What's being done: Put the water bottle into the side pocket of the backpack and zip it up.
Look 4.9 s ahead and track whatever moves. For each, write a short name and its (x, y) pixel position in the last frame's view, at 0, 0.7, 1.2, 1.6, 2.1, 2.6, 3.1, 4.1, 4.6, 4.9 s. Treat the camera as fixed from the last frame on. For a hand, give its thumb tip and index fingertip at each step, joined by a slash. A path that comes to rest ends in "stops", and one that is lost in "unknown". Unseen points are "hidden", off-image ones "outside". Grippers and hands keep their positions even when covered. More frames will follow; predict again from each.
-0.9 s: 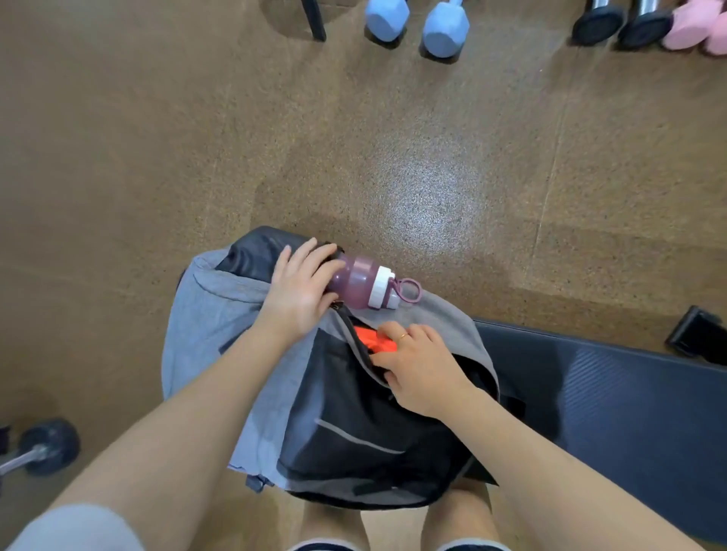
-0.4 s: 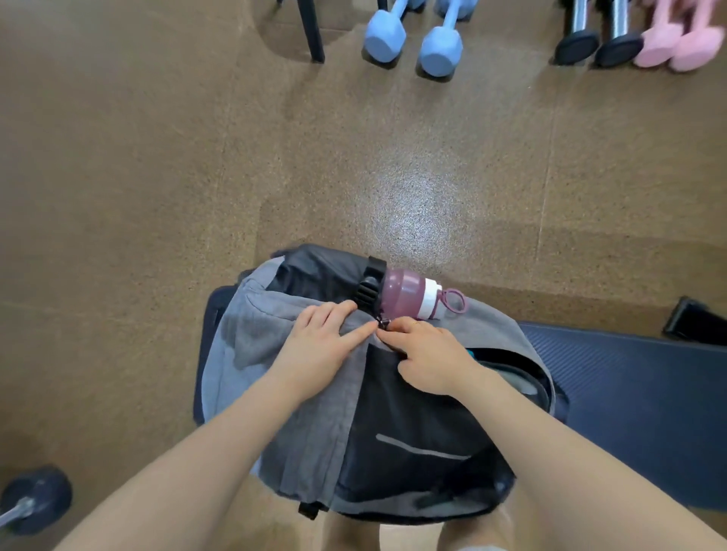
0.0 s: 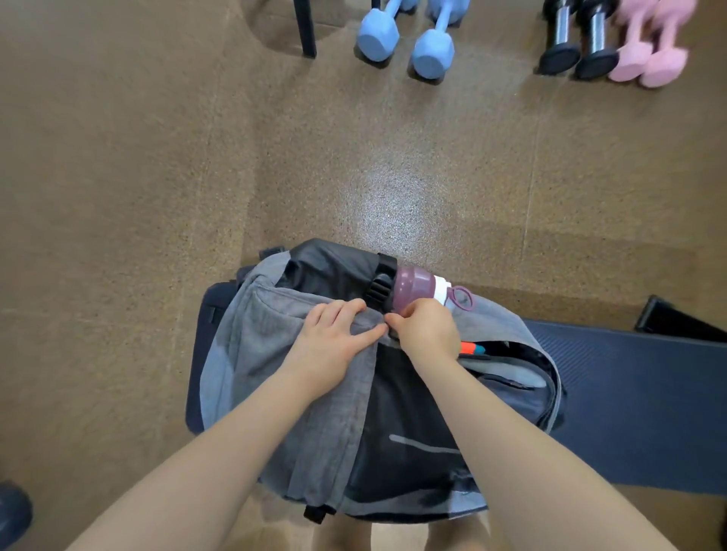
gray and black backpack: (375, 392) (374, 390) (375, 393) (393, 391) (403, 387) (408, 389) (403, 422) (400, 433) (397, 448) (391, 452)
left hand: (342, 344)/(378, 322) (357, 335)/(363, 319) (354, 334)/(362, 324) (468, 337)/(468, 315) (494, 337)/(497, 339) (522, 367)/(531, 369) (554, 490)/(542, 515) (514, 518)/(501, 514) outside/(496, 546) outside
right hand: (389, 313)/(401, 326) (383, 321)/(398, 329) (436, 321)/(446, 331) (544, 327)/(547, 330) (592, 388)/(583, 394) (584, 419)/(588, 428) (602, 516)/(608, 534) (554, 426)/(570, 443) (522, 524)/(506, 514) (542, 514)/(528, 519)

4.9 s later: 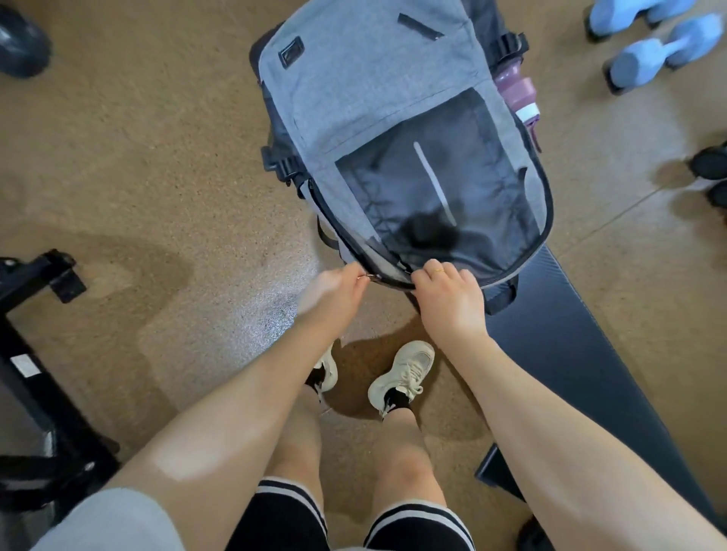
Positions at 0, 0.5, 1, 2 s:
gray and black backpack: (403, 136) (388, 126) (391, 125) (420, 125)
left hand: (366, 272)/(360, 278) (335, 235)/(337, 240) (292, 178)/(292, 190) (398, 248)/(350, 206)
right hand: (437, 311)/(428, 298) (351, 258)/(358, 246) (359, 238)/(369, 231) (532, 245)/(530, 248)

